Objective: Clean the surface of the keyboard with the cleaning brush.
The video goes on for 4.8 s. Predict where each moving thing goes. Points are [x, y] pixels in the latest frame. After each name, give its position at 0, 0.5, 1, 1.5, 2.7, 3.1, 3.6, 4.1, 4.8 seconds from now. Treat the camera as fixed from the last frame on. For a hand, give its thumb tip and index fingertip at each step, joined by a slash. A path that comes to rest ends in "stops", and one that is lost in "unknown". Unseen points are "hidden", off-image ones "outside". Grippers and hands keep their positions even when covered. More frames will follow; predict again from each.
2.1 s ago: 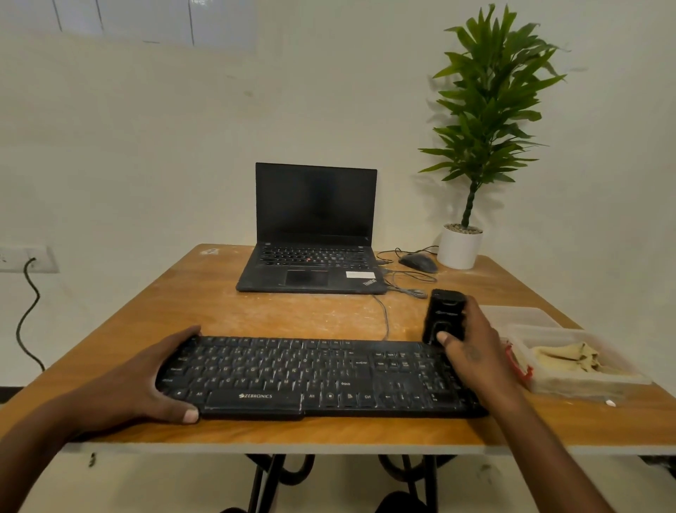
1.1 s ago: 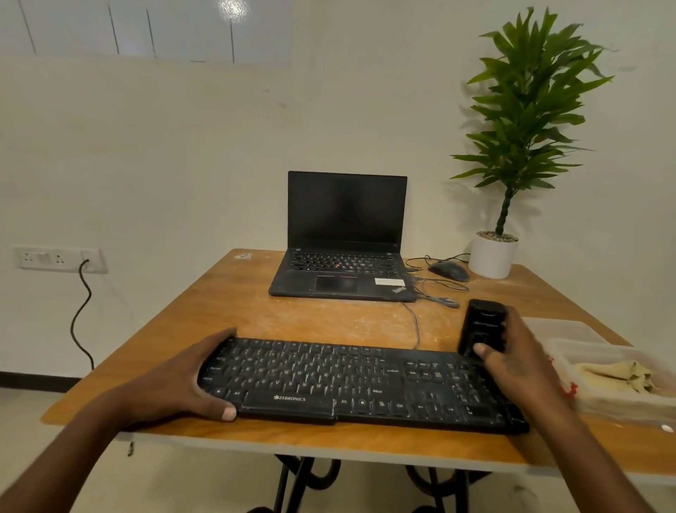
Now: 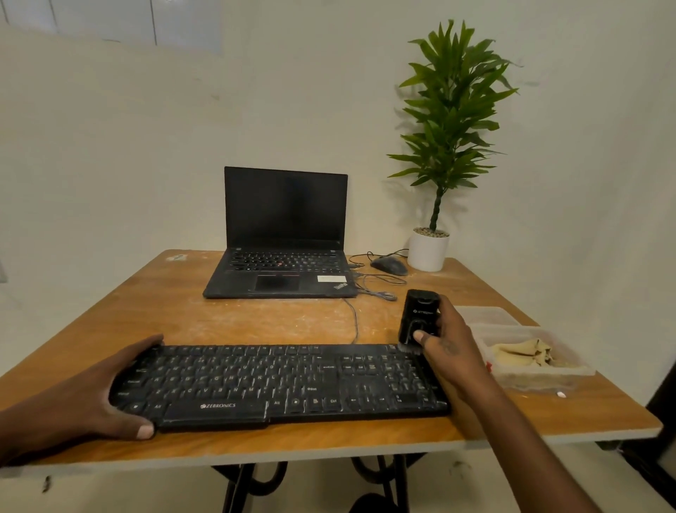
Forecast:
black cleaning brush: [419, 319] [426, 322] [447, 353] [431, 342] [404, 318] [411, 354] [392, 336] [389, 320] [375, 321]
right hand: [416, 333]/[419, 298] [425, 338]/[422, 303] [445, 371]/[443, 329] [428, 360]/[427, 321] [403, 332]/[402, 300] [411, 371]/[405, 331] [392, 350]/[387, 314] [387, 334]/[385, 299] [375, 337]/[369, 302]

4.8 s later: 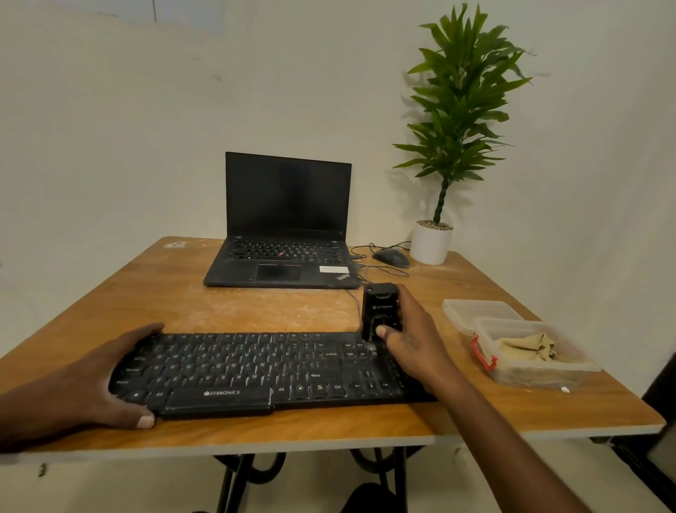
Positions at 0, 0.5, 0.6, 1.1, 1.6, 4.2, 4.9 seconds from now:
black cleaning brush: [380, 313] [390, 352] [386, 343] [415, 328] [395, 310] [430, 352] [389, 343]
left hand: [137, 430]/[163, 326] [139, 428]/[162, 328] [138, 428]/[162, 327] [138, 428]/[164, 327] [133, 432]/[161, 331] [137, 444]/[168, 332] [145, 420]/[166, 320]
right hand: [379, 329]/[374, 293] [390, 371]/[383, 330] [387, 362]/[380, 321] [412, 344]/[411, 306] [394, 326]/[391, 293] [423, 370]/[423, 325] [386, 358]/[383, 318]

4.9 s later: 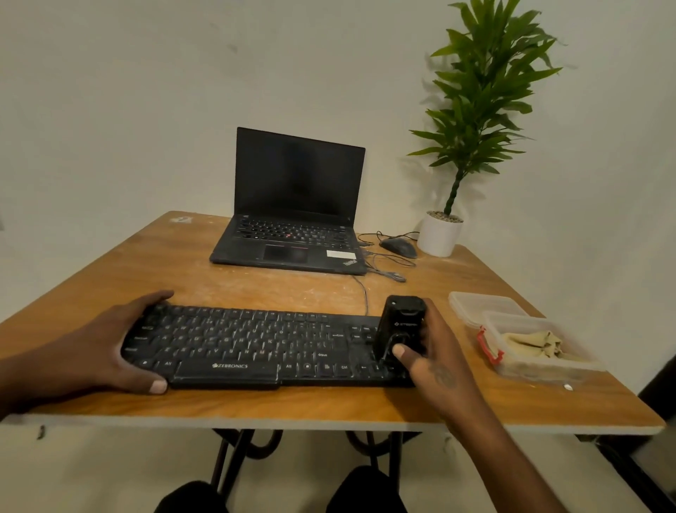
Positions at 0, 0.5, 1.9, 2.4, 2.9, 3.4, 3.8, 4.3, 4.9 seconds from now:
black cleaning brush: [399, 330] [385, 297] [369, 309] [354, 296] [370, 325] [360, 294] [383, 310] [404, 327] [384, 292]
right hand: [395, 345]/[396, 305] [383, 312]/[384, 276] [362, 325]/[364, 283] [351, 313]/[354, 273] [367, 348]/[362, 298] [356, 312]/[359, 271] [377, 332]/[377, 289] [399, 351]/[403, 304] [376, 308]/[385, 273]

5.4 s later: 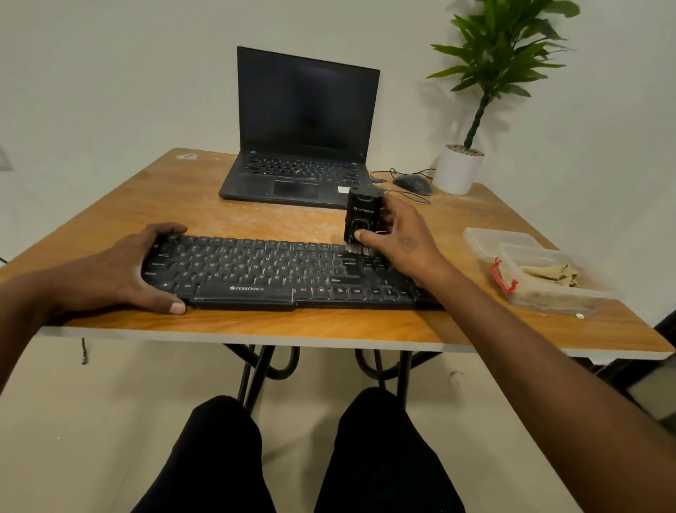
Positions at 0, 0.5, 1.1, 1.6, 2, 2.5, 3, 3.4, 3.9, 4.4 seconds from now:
black cleaning brush: [363, 217] [361, 250] [348, 225] [334, 219] [344, 240] [345, 215] [355, 246] [344, 225] [326, 217] [261, 231]
right hand: [357, 234]/[365, 197] [356, 274]/[359, 229] [342, 246]/[347, 209] [328, 236]/[334, 200] [339, 264]/[342, 221] [337, 229]/[350, 197] [346, 267]/[362, 224] [336, 239]/[349, 200] [317, 231]/[329, 192] [256, 247]/[260, 204]

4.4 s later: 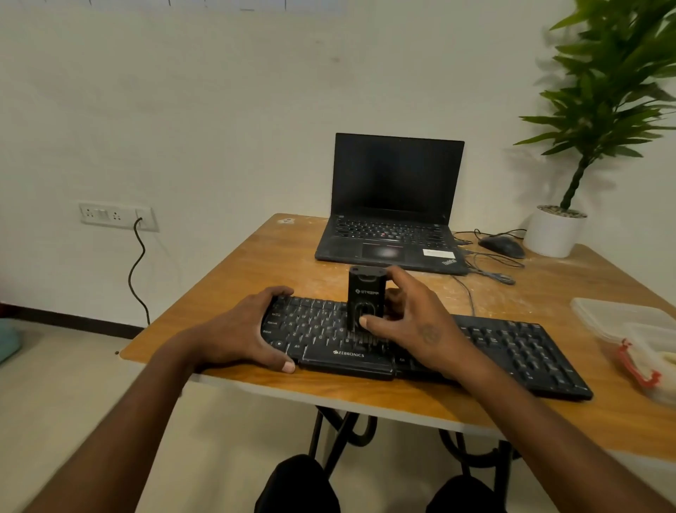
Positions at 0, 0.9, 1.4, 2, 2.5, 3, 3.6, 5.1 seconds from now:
black cleaning brush: [367, 301] [445, 322] [448, 298] [430, 287] [435, 327] [421, 295] [401, 284] [386, 282]
right hand: [362, 316]/[367, 276] [439, 340]/[445, 292] [442, 309]/[453, 266] [424, 297]/[433, 260] [431, 345]/[438, 302] [416, 305]/[424, 273] [398, 298]/[407, 264] [385, 302]/[398, 258]

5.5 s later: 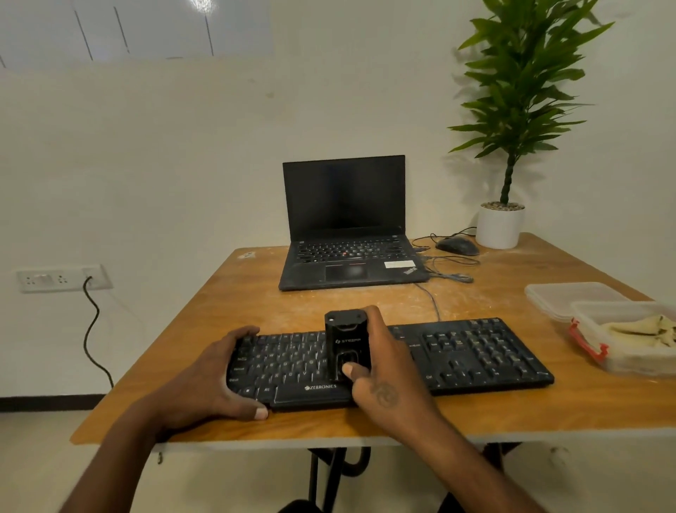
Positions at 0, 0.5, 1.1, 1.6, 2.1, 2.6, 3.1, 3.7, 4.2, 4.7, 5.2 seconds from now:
black cleaning brush: [348, 346] [338, 310] [328, 310] [323, 324] [314, 352] [310, 312] [301, 321] [288, 341] [276, 345] [284, 310] [261, 344]
right hand: [345, 365]/[348, 322] [341, 328]/[343, 295] [325, 326]/[333, 301] [320, 338]/[321, 305] [313, 375]/[311, 330] [305, 329]/[307, 291] [299, 340]/[297, 299] [286, 359]/[281, 314] [274, 366]/[269, 321] [279, 328]/[281, 294] [260, 365]/[255, 322]

